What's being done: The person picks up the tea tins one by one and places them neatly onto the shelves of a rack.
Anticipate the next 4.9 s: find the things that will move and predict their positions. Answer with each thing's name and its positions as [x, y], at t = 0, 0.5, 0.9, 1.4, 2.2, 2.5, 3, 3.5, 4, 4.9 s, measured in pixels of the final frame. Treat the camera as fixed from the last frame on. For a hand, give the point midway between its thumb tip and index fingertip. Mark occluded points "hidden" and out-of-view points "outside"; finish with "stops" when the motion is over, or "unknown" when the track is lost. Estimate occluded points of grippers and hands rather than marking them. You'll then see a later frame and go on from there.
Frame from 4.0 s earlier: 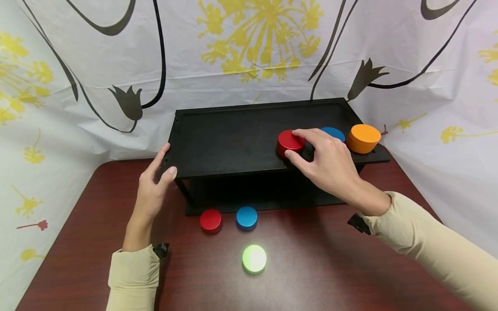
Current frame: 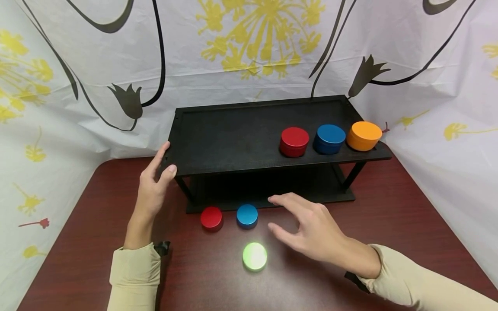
lime green round tea tin: [254, 257] [254, 257] [254, 257] [254, 257] [254, 257] [254, 257] [254, 254] [255, 242] [254, 230] [255, 204]
right hand: [273, 214] [262, 234] [258, 244] [256, 256] [256, 258] [256, 259] [256, 255] [255, 242] [255, 230] [257, 203]

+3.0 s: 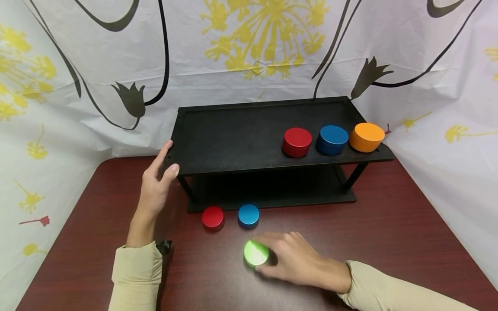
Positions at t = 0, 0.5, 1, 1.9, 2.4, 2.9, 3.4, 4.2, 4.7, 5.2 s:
lime green round tea tin: [257, 254] [258, 242] [258, 230] [260, 203] [262, 191] [262, 176] [263, 162] [263, 149] [264, 144] [263, 144]
right hand: [258, 255] [258, 242] [258, 230] [260, 202] [262, 190] [262, 175] [262, 160] [265, 147] [266, 143] [264, 143]

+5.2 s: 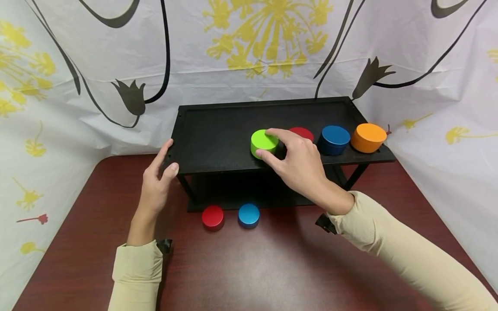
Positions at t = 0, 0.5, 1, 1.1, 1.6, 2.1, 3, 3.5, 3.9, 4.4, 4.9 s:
right hand: [266, 142] [265, 142] [271, 143] [273, 145] [274, 172] [265, 191] [256, 208] [252, 214] stops

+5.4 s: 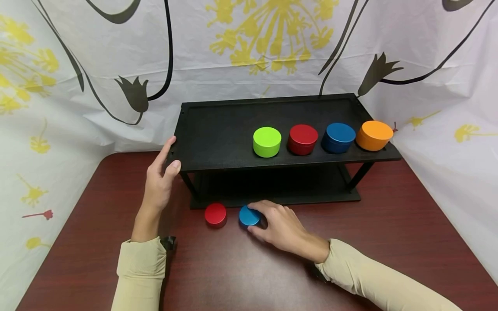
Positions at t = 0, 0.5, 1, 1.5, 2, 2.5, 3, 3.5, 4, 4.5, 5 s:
blue round tea tin: [249, 217] [247, 217] [245, 209] [240, 197] [239, 188] [237, 173] [237, 156] [234, 149] [231, 146] stops
right hand: [252, 217] [250, 217] [248, 211] [243, 199] [241, 189] [239, 173] [240, 157] [236, 148] [234, 144] stops

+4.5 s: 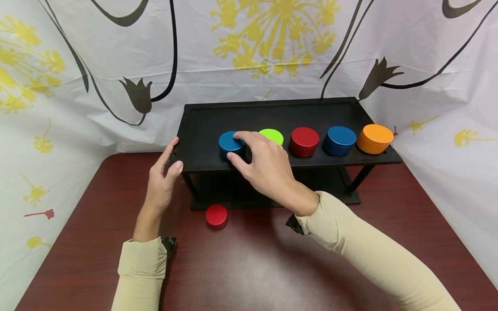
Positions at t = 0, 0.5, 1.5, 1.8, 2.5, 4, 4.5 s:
right hand: [235, 144] [236, 144] [241, 176] [239, 187] [230, 210] [222, 214] [220, 216]

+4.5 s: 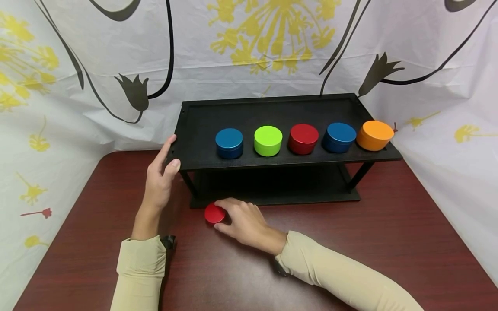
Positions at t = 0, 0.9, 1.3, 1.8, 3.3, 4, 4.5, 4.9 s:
red round tea tin: [215, 214] [212, 217] [214, 213] [208, 205] [191, 170] [191, 154] [188, 148] [188, 146]
right hand: [219, 214] [217, 218] [217, 215] [212, 207] [196, 171] [196, 155] [193, 150] [192, 146]

